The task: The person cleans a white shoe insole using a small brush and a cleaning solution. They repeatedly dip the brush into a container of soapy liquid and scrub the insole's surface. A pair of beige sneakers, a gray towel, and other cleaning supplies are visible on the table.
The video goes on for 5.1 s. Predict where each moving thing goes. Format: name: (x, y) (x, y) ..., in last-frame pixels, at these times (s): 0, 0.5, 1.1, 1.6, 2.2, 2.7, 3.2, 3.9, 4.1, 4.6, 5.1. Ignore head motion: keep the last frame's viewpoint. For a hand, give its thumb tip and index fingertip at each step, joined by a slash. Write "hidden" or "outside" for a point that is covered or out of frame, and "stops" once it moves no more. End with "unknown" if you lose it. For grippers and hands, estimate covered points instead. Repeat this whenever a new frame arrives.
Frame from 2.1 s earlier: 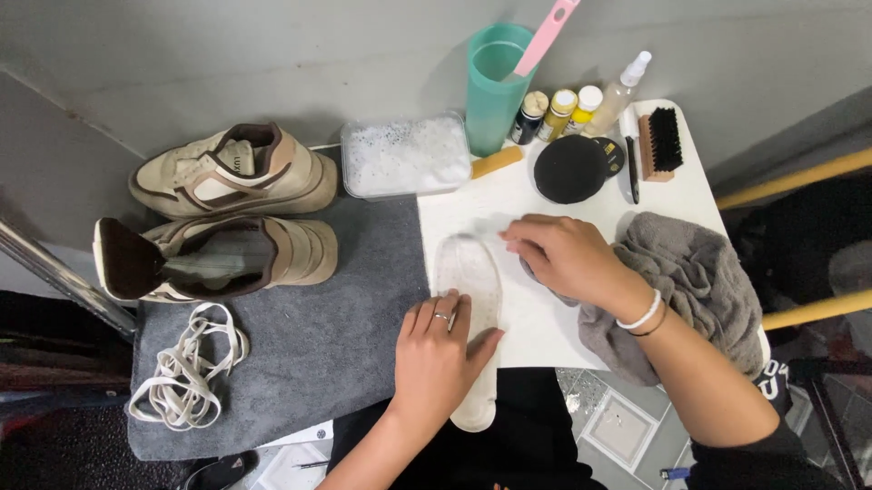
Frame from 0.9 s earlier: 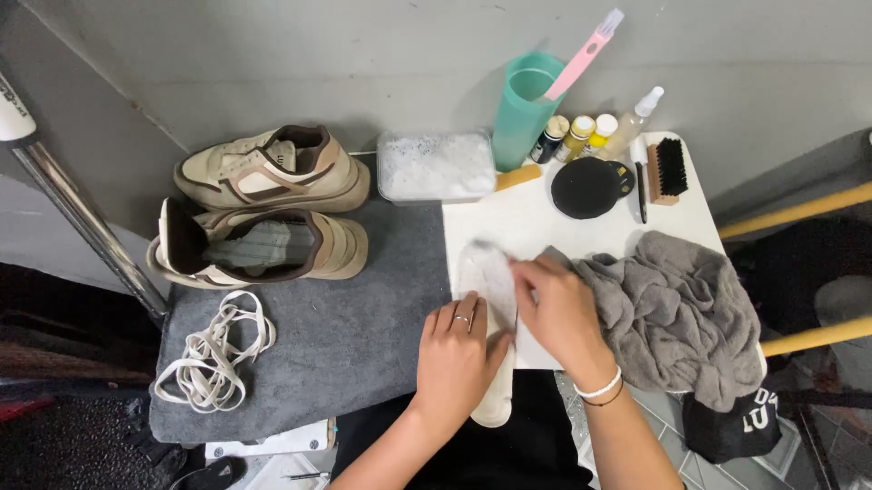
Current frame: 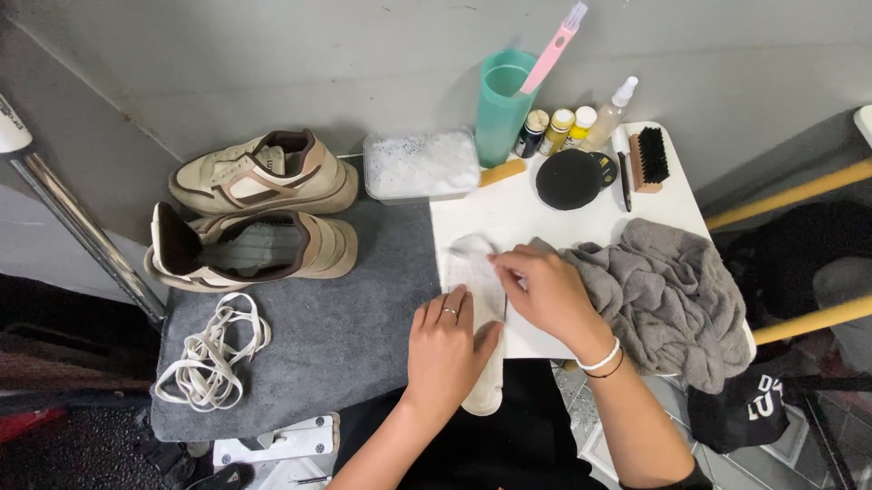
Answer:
small white toothbrush: (492, 260) (498, 254) (505, 251) (495, 260) (514, 246) (507, 262) (517, 273) (516, 259) (518, 264) (522, 267) (493, 197)
right hand: (503, 270)/(489, 265) (507, 266)/(498, 275) (513, 260)/(502, 249) (503, 277)/(491, 266) (522, 255)/(510, 249) (518, 268)/(510, 272) (527, 277)/(517, 283) (527, 263)/(524, 273) (529, 267)/(524, 277) (535, 270)/(526, 281) (507, 210)/(491, 192)

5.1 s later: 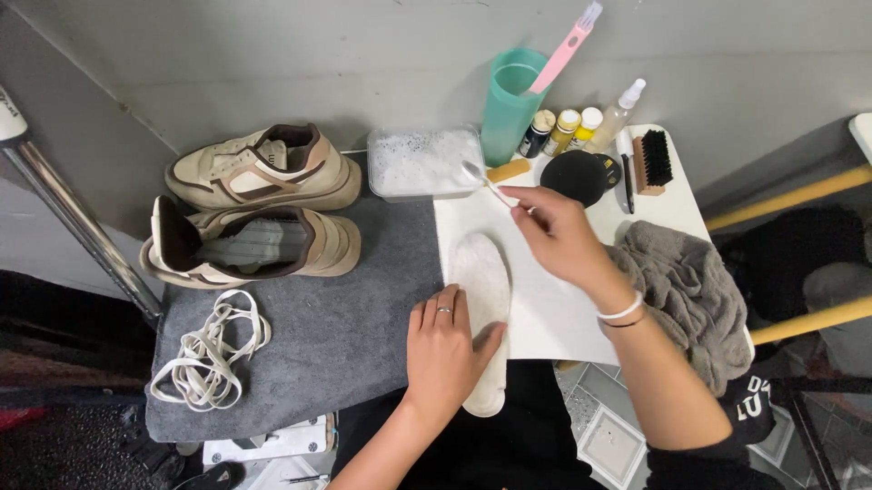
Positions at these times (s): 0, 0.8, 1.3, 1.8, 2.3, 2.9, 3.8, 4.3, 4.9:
small white toothbrush: (501, 197) (432, 213) (450, 224) (437, 207) (509, 199) (450, 139) (503, 236) (514, 264) (517, 277)
right hand: (516, 211)/(499, 192) (470, 257)/(435, 210) (459, 239)/(450, 219) (445, 222)/(446, 224) (526, 217)/(517, 205) (498, 156)/(482, 162) (516, 244)/(500, 239) (526, 274)/(513, 264) (530, 288)/(515, 286)

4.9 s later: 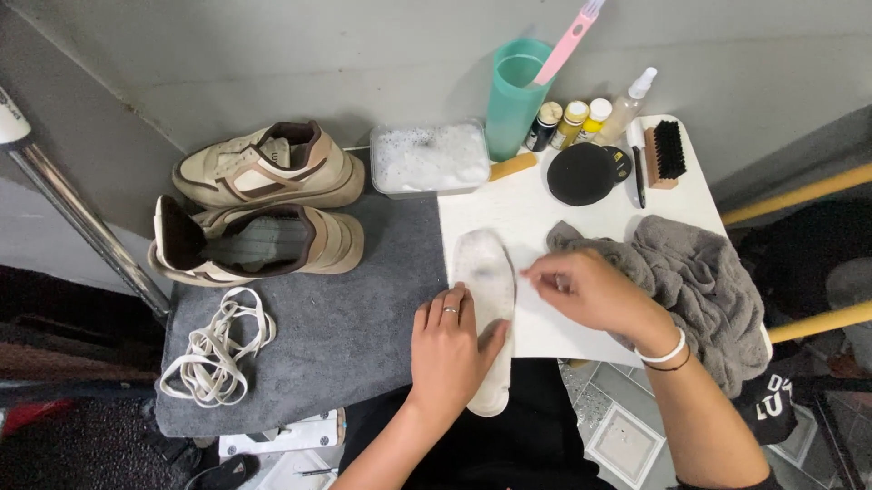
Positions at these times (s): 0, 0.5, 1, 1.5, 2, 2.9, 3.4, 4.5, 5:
small white toothbrush: (520, 274) (527, 277) (525, 267) (511, 264) (510, 259) (501, 259) stops
right hand: (534, 285)/(519, 283) (542, 287)/(536, 298) (533, 283)/(520, 276) (518, 281)/(507, 281) (515, 273)/(505, 279) (509, 273)/(500, 279) (504, 273)/(496, 278) (503, 275)/(503, 285) (500, 274)/(496, 278)

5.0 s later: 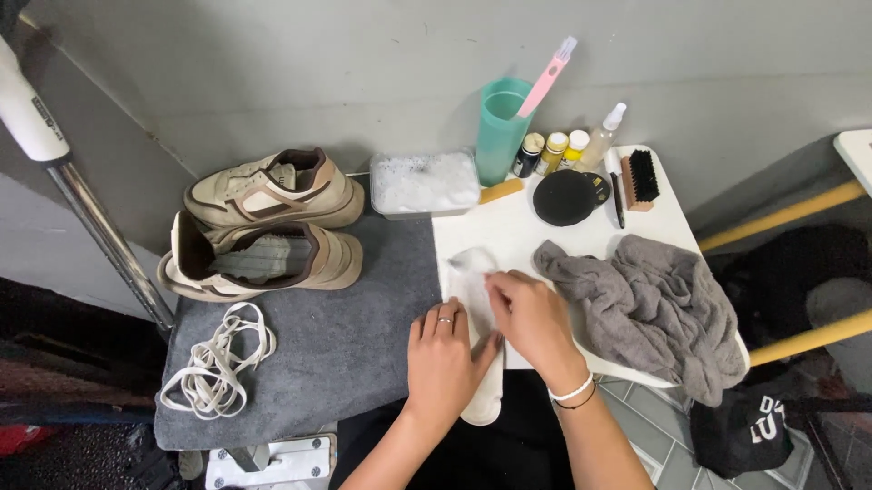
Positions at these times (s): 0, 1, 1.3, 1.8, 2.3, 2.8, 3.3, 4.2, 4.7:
small white toothbrush: (486, 275) (488, 269) (499, 262) (499, 269) (491, 271) (500, 262) (495, 263) (493, 269) (503, 266)
right hand: (491, 288)/(487, 292) (497, 283)/(488, 278) (503, 272)/(505, 282) (501, 280)/(503, 292) (494, 282)/(501, 297) (504, 274)/(502, 281) (498, 279)/(493, 284) (498, 282)/(491, 286) (507, 276)/(502, 273)

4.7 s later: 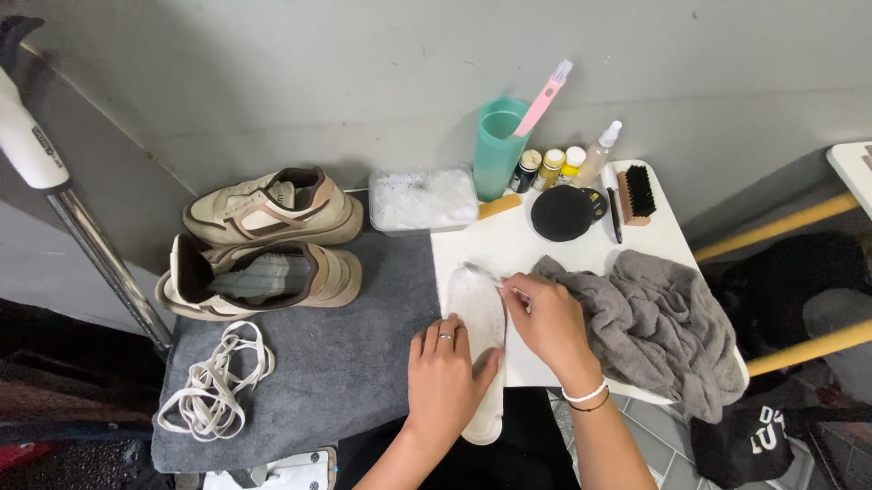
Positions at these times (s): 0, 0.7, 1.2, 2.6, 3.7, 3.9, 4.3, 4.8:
small white toothbrush: (503, 283) (499, 297) (509, 298) (514, 306) (515, 300) (518, 321) (503, 312) (500, 295)
right hand: (507, 293)/(502, 289) (501, 309)/(498, 315) (516, 310)/(509, 316) (520, 316)/(519, 326) (521, 312)/(517, 311) (523, 341)/(516, 328) (508, 329)/(500, 316) (505, 313)/(496, 300)

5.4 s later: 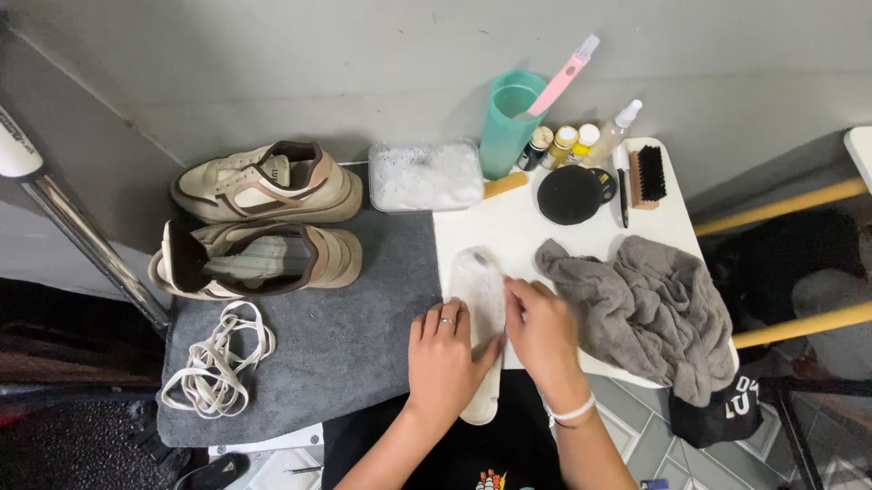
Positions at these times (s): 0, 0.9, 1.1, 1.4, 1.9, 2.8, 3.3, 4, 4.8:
small white toothbrush: (504, 278) (504, 272) (511, 274) (508, 273) (509, 288) (514, 284) (504, 283) (498, 277) (521, 296)
right hand: (510, 292)/(503, 288) (508, 286)/(502, 284) (516, 290)/(510, 283) (513, 285)/(506, 278) (515, 306)/(507, 308) (520, 298)/(512, 295) (509, 301)/(500, 289) (505, 299)/(497, 291) (526, 313)/(520, 309)

